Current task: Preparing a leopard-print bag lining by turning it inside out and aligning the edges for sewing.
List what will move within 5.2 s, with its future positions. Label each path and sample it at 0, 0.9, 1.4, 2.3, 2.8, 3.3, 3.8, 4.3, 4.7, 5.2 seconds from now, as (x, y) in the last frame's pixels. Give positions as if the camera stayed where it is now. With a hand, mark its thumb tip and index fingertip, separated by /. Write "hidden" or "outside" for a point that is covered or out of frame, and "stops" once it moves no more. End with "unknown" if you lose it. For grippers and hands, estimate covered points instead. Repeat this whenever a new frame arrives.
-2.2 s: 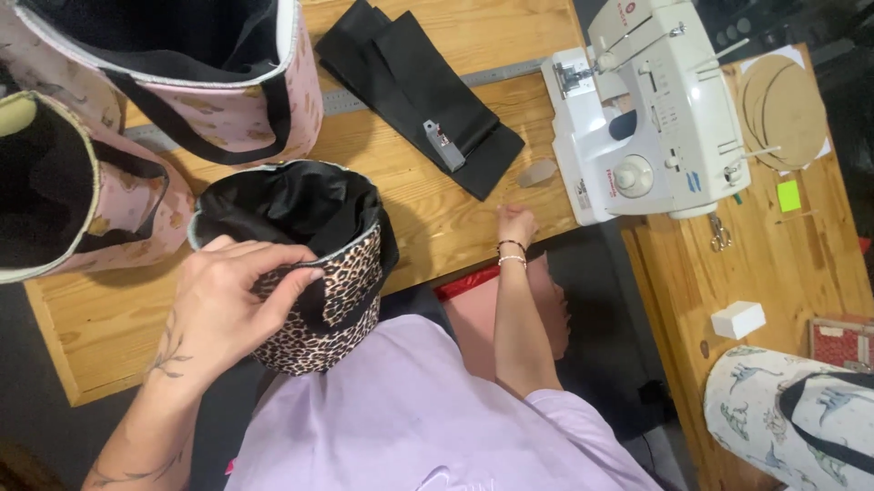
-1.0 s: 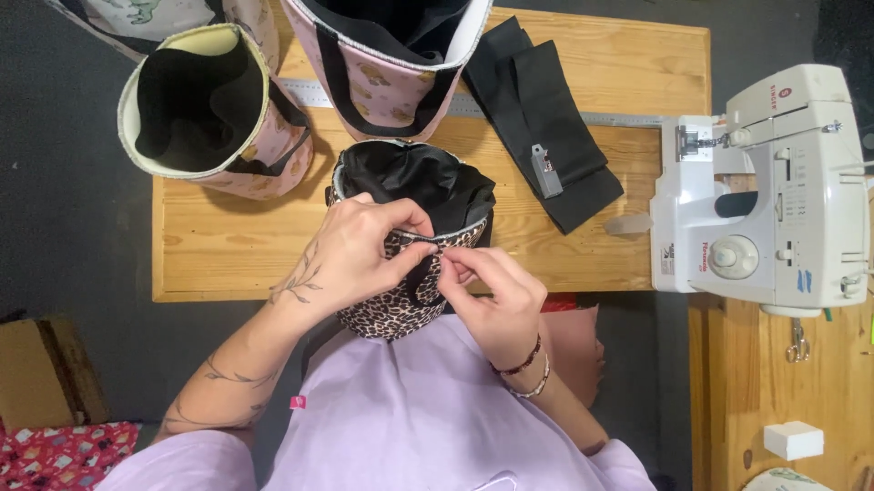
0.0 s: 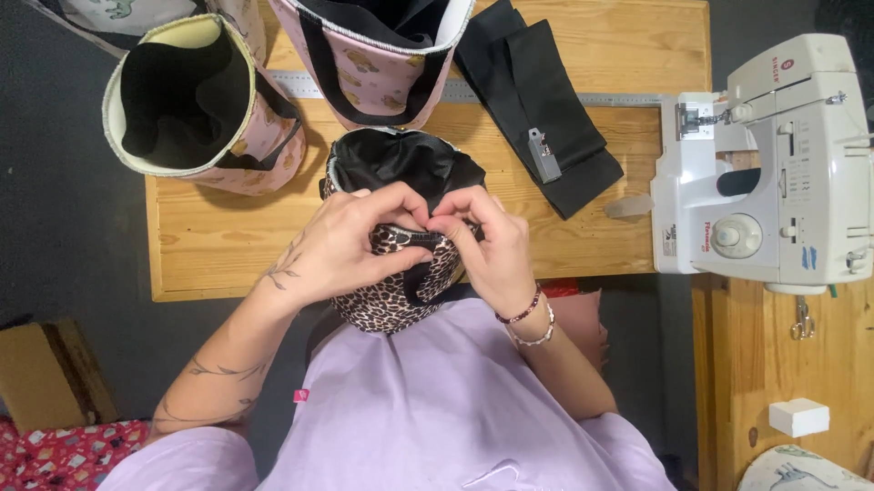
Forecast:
leopard-print bag with black lining: (403, 225) (401, 225) (399, 210) (412, 196) (406, 199) (450, 225) (444, 199) (439, 187) (440, 195) (454, 192)
left hand: (421, 256)/(428, 225) (418, 254)/(391, 228) (416, 248)/(405, 231) (356, 233)/(366, 225) (349, 236)/(353, 231) (381, 237)/(370, 229) (404, 231)/(392, 215) (447, 235)/(430, 207) (429, 255)/(421, 238) (430, 194)/(436, 183)
right hand: (431, 216)/(438, 214) (435, 238)/(427, 239) (470, 225)/(474, 176) (483, 266)/(471, 234) (456, 242)/(458, 229) (534, 228)/(532, 208) (496, 228)/(499, 219) (475, 223)/(483, 217) (476, 230)/(481, 225) (493, 231)/(492, 211)

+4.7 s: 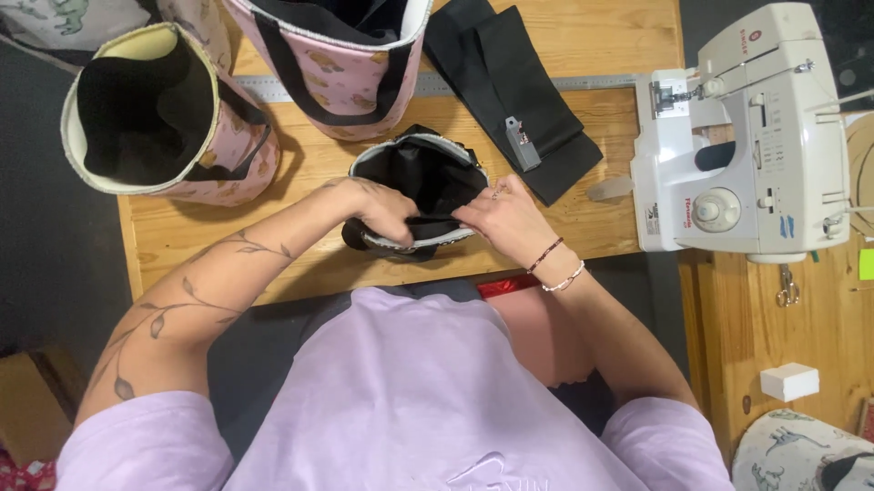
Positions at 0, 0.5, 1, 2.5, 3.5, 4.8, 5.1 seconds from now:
leopard-print bag with black lining: (418, 191) (433, 187) (419, 218) (437, 217) (453, 266) (466, 275) (463, 278)
left hand: (411, 253)/(403, 236) (408, 191)/(413, 180) (451, 272)/(426, 246) (361, 195)/(341, 171) (374, 273)/(382, 235) (368, 307)/(352, 294) (370, 306)/(343, 298)
right hand: (456, 224)/(462, 218) (475, 223)/(472, 203) (460, 254)/(461, 248) (534, 196)/(550, 190) (573, 273)/(564, 241) (574, 317)/(613, 314) (573, 311)/(619, 318)

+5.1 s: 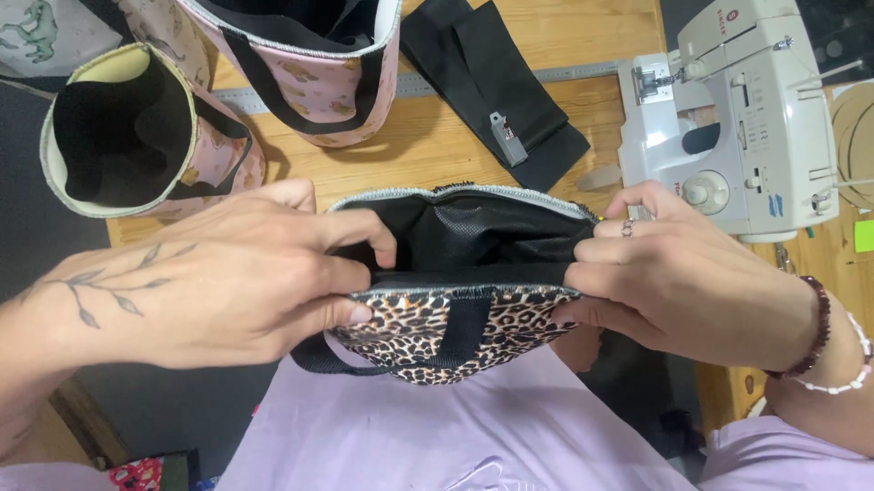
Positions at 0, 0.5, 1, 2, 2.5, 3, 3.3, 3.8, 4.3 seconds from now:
leopard-print bag with black lining: (451, 281) (447, 283) (447, 287) (407, 240) (417, 246) (418, 245) (417, 244) (416, 240) (408, 241)
left hand: (358, 316)/(331, 309) (340, 285)/(384, 229) (337, 308)/(389, 308) (358, 257)/(384, 244) (357, 272)/(395, 268) (352, 278)/(393, 272) (332, 270)/(398, 255) (345, 264)/(407, 259) (359, 254)/(386, 229)
right hand: (564, 307)/(611, 311) (556, 301)/(545, 206) (546, 339)/(530, 293) (490, 247)/(434, 247) (488, 258)/(450, 260) (484, 260)/(441, 267) (490, 253)/(436, 265) (491, 246)/(433, 255) (478, 255)/(433, 262)

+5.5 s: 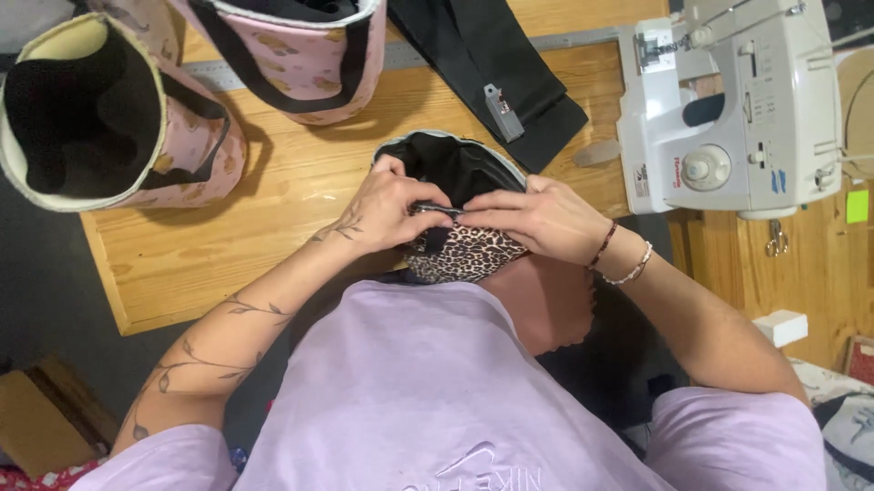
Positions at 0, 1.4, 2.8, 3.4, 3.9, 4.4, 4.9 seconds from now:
leopard-print bag with black lining: (451, 207) (424, 187) (430, 189) (429, 183) (439, 181) (436, 175) (436, 173)
small sewing pin: hidden hidden hidden hidden hidden (555, 177) (446, 220)
left hand: (446, 224)/(445, 209) (403, 239)/(418, 237) (418, 216)/(414, 216) (424, 223)/(426, 218) (432, 218)/(432, 217) (431, 212)/(433, 210) (430, 212)/(435, 210)
right hand: (495, 229)/(462, 220) (473, 218)/(473, 209) (483, 215)/(483, 199) (499, 206)/(503, 187) (558, 184)/(572, 180) (555, 187)/(557, 185) (448, 227)/(447, 228)

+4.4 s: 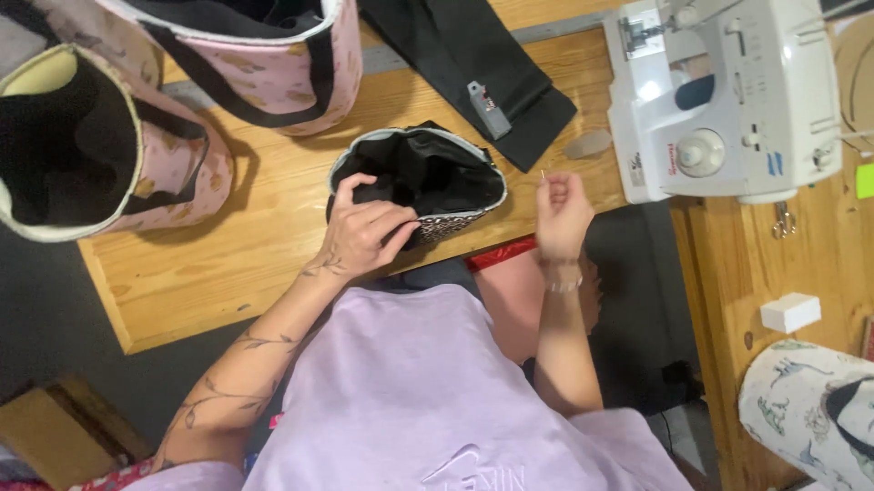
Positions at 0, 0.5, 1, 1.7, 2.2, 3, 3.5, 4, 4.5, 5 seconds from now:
small sewing pin: (544, 175) (430, 227) (427, 228) (429, 235) (426, 234) hidden hidden hidden hidden hidden
left hand: (414, 220)/(416, 218) (414, 220)/(418, 218) (415, 222)/(414, 222) (419, 238)/(421, 233) (418, 235)/(418, 231) (414, 233)/(414, 226) (413, 230)/(402, 241) (411, 218)/(382, 237) (391, 250)/(389, 181) (371, 221)/(365, 208)
right hand: (545, 184)/(546, 182) (433, 235)/(431, 235) (431, 234)/(430, 233) (436, 241)/(434, 240) (431, 239)/(429, 236) (420, 213)/(418, 211) (421, 219)/(418, 224) (429, 221)/(421, 216) (417, 240)/(420, 195) (441, 215)/(450, 204)

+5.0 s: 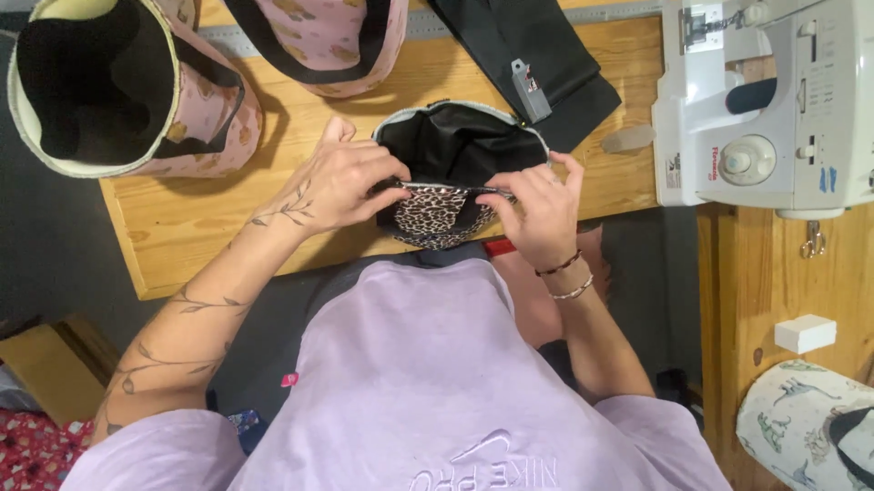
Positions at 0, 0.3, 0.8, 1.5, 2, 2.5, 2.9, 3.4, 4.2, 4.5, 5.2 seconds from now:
leopard-print bag with black lining: (456, 175) (462, 163) (454, 159) (449, 159) (454, 167) (473, 157) (463, 152) (408, 148) (420, 155) (414, 152) (414, 177)
left hand: (406, 192)/(402, 177) (414, 212)/(403, 209) (416, 207)/(409, 206) (405, 211)/(381, 191) (398, 210)/(395, 195) (428, 200)/(423, 168) (428, 197)/(414, 184) (383, 205)/(381, 181) (402, 215)/(397, 211) (386, 213)/(386, 206) (345, 180)/(318, 159)
right hand: (477, 194)/(488, 184) (479, 206)/(489, 205) (475, 219)/(476, 213) (487, 195)/(497, 192) (503, 170)/(509, 161) (491, 208)/(501, 191) (497, 213)/(514, 201) (454, 218)/(458, 212) (514, 169)/(518, 165) (505, 171)/(506, 167) (509, 171)/(511, 136)

